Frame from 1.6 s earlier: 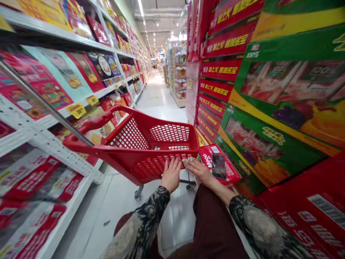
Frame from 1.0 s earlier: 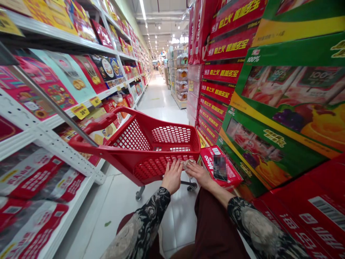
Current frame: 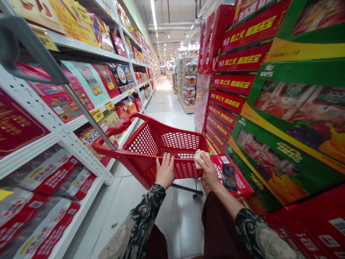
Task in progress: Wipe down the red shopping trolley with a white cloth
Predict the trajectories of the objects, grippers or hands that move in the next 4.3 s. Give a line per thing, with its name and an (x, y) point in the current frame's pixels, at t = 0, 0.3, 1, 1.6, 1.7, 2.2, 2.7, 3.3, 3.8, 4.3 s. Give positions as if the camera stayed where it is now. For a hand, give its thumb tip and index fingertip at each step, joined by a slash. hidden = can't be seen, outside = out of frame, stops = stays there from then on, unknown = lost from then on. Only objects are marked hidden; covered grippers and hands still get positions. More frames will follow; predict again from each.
white cloth: (200, 158) (192, 157) (182, 164) (167, 162) (155, 159) (154, 158) (159, 158) (169, 160) (165, 159) (169, 159)
left hand: (172, 171)/(173, 156) (173, 172)/(173, 156) (178, 162)/(182, 154) (162, 160)/(166, 152) (149, 158)/(154, 150) (146, 159)/(152, 150) (151, 160)/(156, 150) (162, 162)/(167, 152) (157, 161)/(162, 151) (160, 160)/(165, 151)
right hand: (204, 166)/(195, 159) (192, 169)/(187, 156) (197, 168)/(193, 158) (193, 169)/(187, 159) (194, 168)/(188, 159) (197, 166)/(192, 158) stops

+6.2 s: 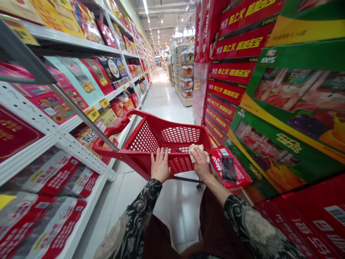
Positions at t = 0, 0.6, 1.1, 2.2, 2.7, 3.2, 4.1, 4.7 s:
white cloth: (197, 152) (198, 152) (205, 149) (189, 153) (177, 162) (182, 166) (182, 175) (185, 186)
left hand: (169, 165)/(167, 150) (166, 167)/(164, 151) (167, 168)/(166, 152) (166, 168)/(165, 153) (171, 166)/(167, 153) (181, 169)/(179, 163) (186, 176)/(181, 169) (189, 180)/(191, 181)
right hand: (197, 159)/(189, 152) (199, 160)/(192, 152) (208, 156)/(203, 147) (191, 160)/(183, 154) (181, 164)/(177, 154) (188, 165)/(186, 155) (188, 175)/(188, 168) (192, 188)/(185, 181)

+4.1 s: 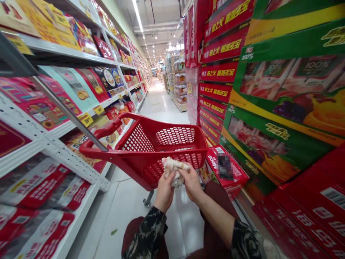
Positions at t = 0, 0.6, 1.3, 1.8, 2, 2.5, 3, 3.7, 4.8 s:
white cloth: (174, 170) (178, 183) (181, 167) (171, 171) (163, 157) (155, 165) (152, 177) (138, 179) (154, 163)
left hand: (177, 171)/(174, 165) (181, 176)/(184, 178) (169, 184)/(167, 177) (161, 188)/(158, 175) (156, 185)/(153, 171) (147, 188)/(143, 174) (137, 194)/(132, 179) (124, 204)/(118, 190) (148, 184)/(145, 168)
right hand: (180, 170)/(180, 163) (186, 185)/(178, 178) (185, 171)/(178, 170) (173, 181)/(169, 181) (166, 165)/(158, 164) (159, 173)/(152, 173) (155, 182)/(150, 183) (140, 188)/(140, 188) (157, 173)/(151, 171)

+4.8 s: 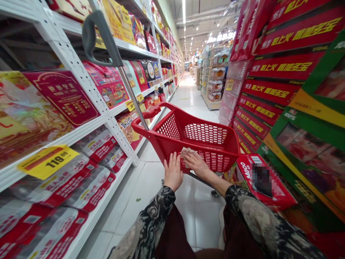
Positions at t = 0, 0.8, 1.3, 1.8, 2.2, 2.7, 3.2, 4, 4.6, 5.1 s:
white cloth: (187, 154) (207, 164) (218, 166) (233, 161) (228, 165) (214, 152) (225, 152) (212, 148) (211, 151) (214, 151)
left hand: (179, 171)/(179, 156) (197, 176)/(201, 160) (209, 179)/(215, 164) (214, 177)/(220, 163) (208, 172)/(214, 158) (192, 154)/(194, 143) (197, 156)/(200, 145) (203, 156)/(204, 141) (208, 151)/(212, 148) (213, 154)/(214, 148)
right hand: (188, 164)/(183, 161) (208, 173)/(201, 170) (220, 175)/(213, 171) (235, 170)/(227, 162) (234, 170)/(226, 159) (217, 157)/(210, 150) (229, 156)/(225, 145) (215, 155)/(211, 142) (227, 159)/(225, 149) (223, 162)/(217, 149)

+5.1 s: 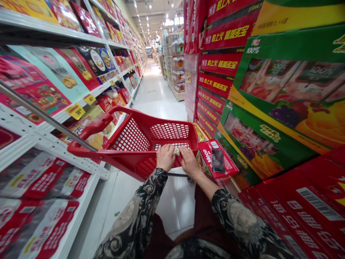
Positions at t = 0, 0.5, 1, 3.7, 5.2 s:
white cloth: (176, 151) (157, 151) (119, 151) (178, 146) (187, 139)
left hand: (174, 154)/(175, 149) (156, 156)/(158, 148) (118, 155)/(122, 149) unknown
right hand: (184, 159)/(178, 148) (183, 160)/(177, 150) (184, 159)/(178, 151) (181, 155)/(174, 150) (189, 149)/(182, 142)

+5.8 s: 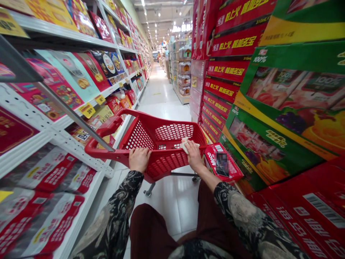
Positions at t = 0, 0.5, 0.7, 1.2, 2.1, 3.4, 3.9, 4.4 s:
white cloth: (185, 145) (181, 144) (196, 143) (197, 142) (193, 144) (150, 151) (138, 151) (144, 155)
left hand: (151, 151)/(150, 152) (152, 151)/(151, 152) (152, 151)/(151, 152) (152, 151)/(151, 151) (152, 152)/(152, 153) (148, 154)/(152, 148) (135, 156)/(141, 148) (139, 160)/(145, 149)
right hand: (190, 154)/(184, 144) (184, 153)/(179, 146) (198, 149)/(198, 142) (199, 150)/(197, 141) (192, 156)/(189, 146) (181, 160)/(177, 152) (183, 159)/(176, 151) (178, 159)/(174, 150)

